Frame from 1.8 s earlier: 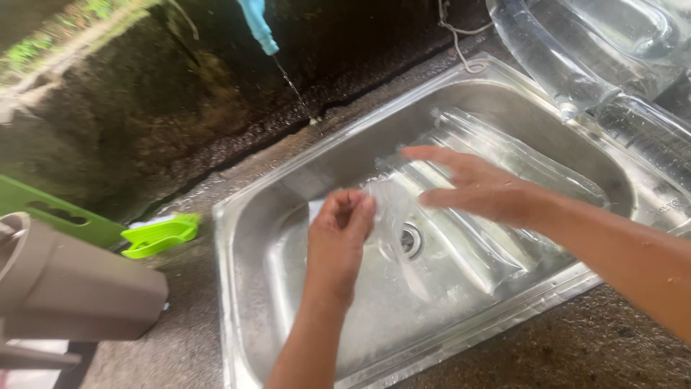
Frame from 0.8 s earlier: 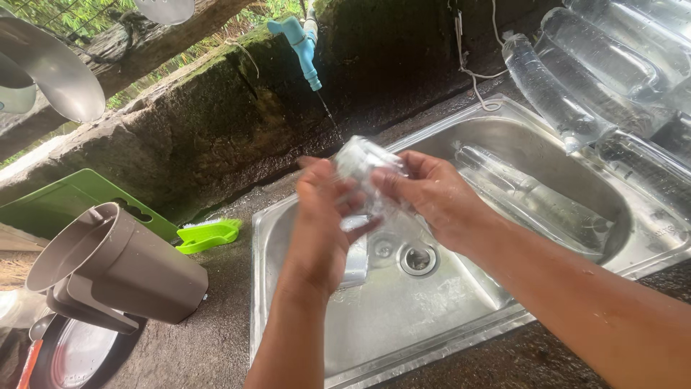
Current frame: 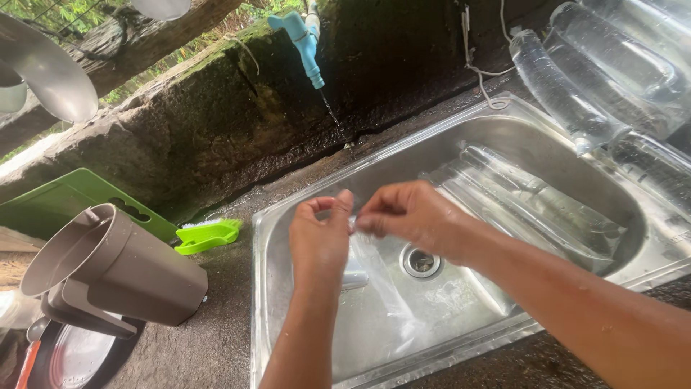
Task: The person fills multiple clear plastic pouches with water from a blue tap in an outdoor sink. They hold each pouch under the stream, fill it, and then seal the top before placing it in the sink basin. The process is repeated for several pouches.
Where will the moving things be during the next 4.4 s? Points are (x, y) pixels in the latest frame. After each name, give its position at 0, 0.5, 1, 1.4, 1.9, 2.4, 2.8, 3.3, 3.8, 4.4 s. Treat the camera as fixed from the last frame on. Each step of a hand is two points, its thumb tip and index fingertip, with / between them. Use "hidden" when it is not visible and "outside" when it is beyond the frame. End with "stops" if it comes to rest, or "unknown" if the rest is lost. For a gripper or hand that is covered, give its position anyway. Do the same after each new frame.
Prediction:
clear plastic pouch: (380, 281) (372, 254) (381, 204) (372, 204) (355, 202) (342, 137) (341, 132) (347, 135) (339, 130) (342, 146)
blue plastic tap: (302, 41) (302, 41) (302, 41) (302, 41) (302, 41) (311, 63) (314, 58) stops
left hand: (343, 197)/(335, 210) (351, 192)/(352, 192) (327, 167)/(341, 181) (357, 160)/(351, 156) (319, 108)/(319, 114) (266, 21)/(283, 34) (265, 22)/(285, 29) (324, 74)/(324, 74) (324, 64)/(320, 66) (330, 69)/(313, 72)
right hand: (364, 222)/(363, 218) (361, 201)/(369, 195) (391, 177)/(396, 156) (375, 136)/(383, 142) (341, 110)/(345, 113) (354, 75)/(358, 70) (342, 49)/(344, 58) (343, 53)/(344, 58) (411, 203)/(414, 203) (404, 210)/(402, 209)

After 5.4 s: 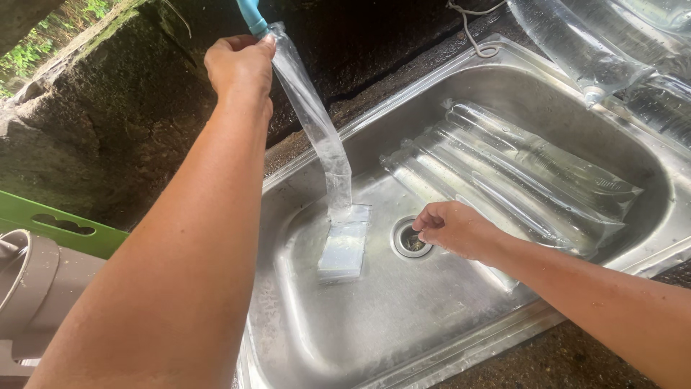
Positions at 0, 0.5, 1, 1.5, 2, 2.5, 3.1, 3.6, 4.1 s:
left hand: (270, 47)/(255, 41) (271, 38)/(263, 37) (277, 44)/(268, 44) (279, 43)/(267, 47) (277, 47)/(230, 40) (273, 49)/(231, 38) (265, 54)/(234, 33) (206, 14)/(200, 4) (205, 3)/(227, 15)
right hand: (421, 236)/(418, 234) (347, 109)/(345, 97) (302, 62)/(308, 41) (301, 40)/(302, 37) (305, 41)/(302, 35) (298, 45)/(301, 42) (296, 53)/(295, 44) (294, 46)/(290, 41) (294, 59)/(294, 55)

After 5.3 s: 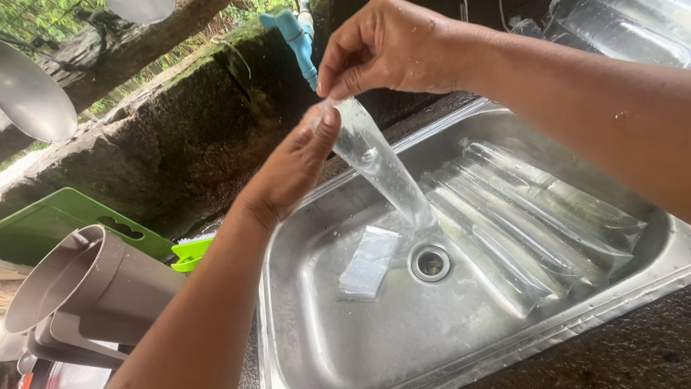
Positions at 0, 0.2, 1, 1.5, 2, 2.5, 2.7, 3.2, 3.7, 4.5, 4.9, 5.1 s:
clear plastic pouch: (380, 168) (383, 183) (426, 256) (425, 253) (427, 284) (398, 286) (400, 320) (394, 318) (399, 331) (386, 286) (388, 292) (392, 275)
left hand: (330, 111)/(345, 108) (341, 119)/(368, 110) (392, 139)/(380, 157) (400, 185)/(419, 211) (380, 195)/(373, 206) (370, 235)/(355, 191) (389, 258)/(373, 210) (363, 268)/(374, 268) (399, 277)/(395, 297) (360, 214)/(343, 222) (362, 245)/(366, 244) (347, 226)/(357, 218)
right hand: (333, 98)/(328, 92) (337, 113)/(327, 109) (362, 220)/(350, 194) (381, 273)/(381, 211) (373, 227)/(374, 204) (339, 221)/(344, 225) (319, 238)/(331, 231) (377, 231)/(378, 233) (361, 260)/(353, 269) (359, 246)/(332, 238) (368, 242)/(382, 254) (360, 221)/(377, 232)

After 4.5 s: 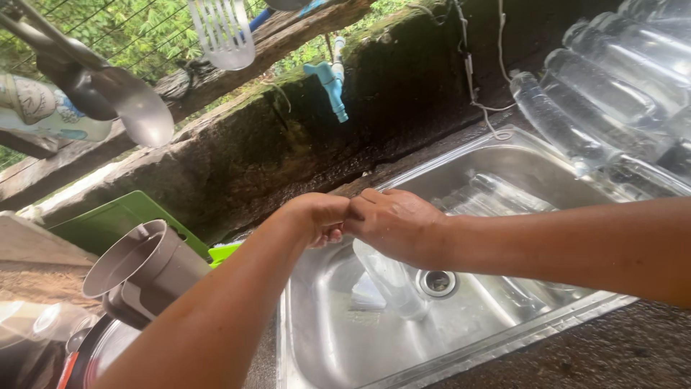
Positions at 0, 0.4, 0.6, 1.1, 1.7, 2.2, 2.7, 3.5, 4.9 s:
clear plastic pouch: (389, 276) (390, 283) (395, 263) (387, 264) (365, 221) (365, 205) stops
left hand: (370, 217)/(355, 223) (371, 241)/(374, 242) (360, 219)/(368, 215) (368, 214)/(369, 214) (341, 176)/(344, 179) (345, 163)/(345, 166) (355, 158)/(354, 161) (361, 159)/(354, 158) (366, 154)/(360, 157)
right hand: (369, 234)/(347, 228) (376, 237)/(387, 249) (371, 216)/(384, 227) (367, 206)/(382, 214) (342, 173)/(355, 178) (354, 155)/(353, 155) (356, 158)/(358, 157) (362, 156)/(360, 157) (360, 148)/(365, 153)

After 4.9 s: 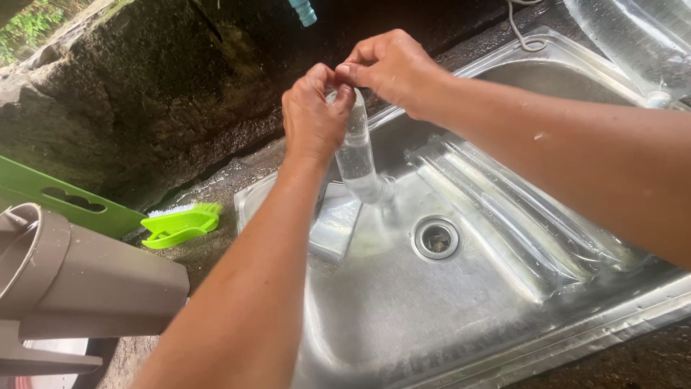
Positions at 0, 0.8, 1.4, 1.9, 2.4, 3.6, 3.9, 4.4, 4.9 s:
clear plastic pouch: (356, 151) (417, 83) (565, 146) (558, 137) (554, 148) (606, 166) stops
clear plastic pouch: hidden hidden hidden (345, 212) (329, 229) (337, 211) (373, 200) (332, 184) (359, 133)
left hand: (348, 79)/(339, 84) (411, 17)/(400, 33) (389, 179)/(375, 175) (352, 259)/(345, 235) (305, 213)/(306, 218) (95, 217)/(161, 241) (146, 271)/(160, 254) (251, 112)/(266, 149) (299, 41)/(316, 75)
right hand: (339, 70)/(347, 78) (398, 132)/(427, 59) (538, 156)/(542, 101) (538, 158)/(517, 125) (526, 172)/(528, 126) (559, 171)/(537, 156) (558, 145)/(553, 142) (397, 129)/(422, 90) (347, 54)/(357, 54)

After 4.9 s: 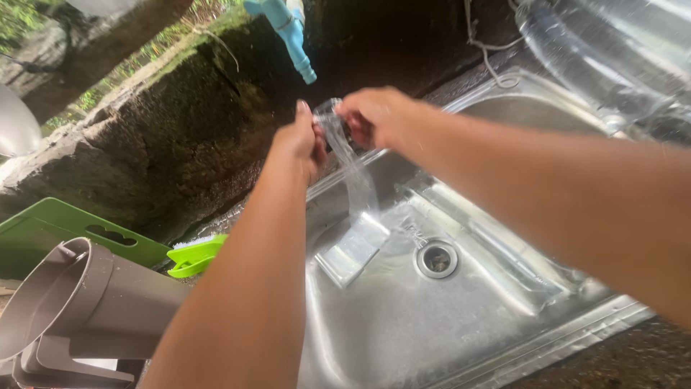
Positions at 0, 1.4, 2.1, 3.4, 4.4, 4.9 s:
clear plastic pouch: (354, 173) (355, 130) (360, 139) stops
left hand: (301, 100)/(316, 127) (310, 67)/(308, 72) (310, 66)/(314, 71) (310, 71)/(306, 72) (313, 69)/(311, 68) (311, 69)/(312, 69)
right hand: (341, 108)/(349, 108) (354, 63)/(353, 62) (346, 94)/(340, 56) (334, 57)/(335, 51) (337, 51)/(337, 48) (338, 53)/(338, 55)

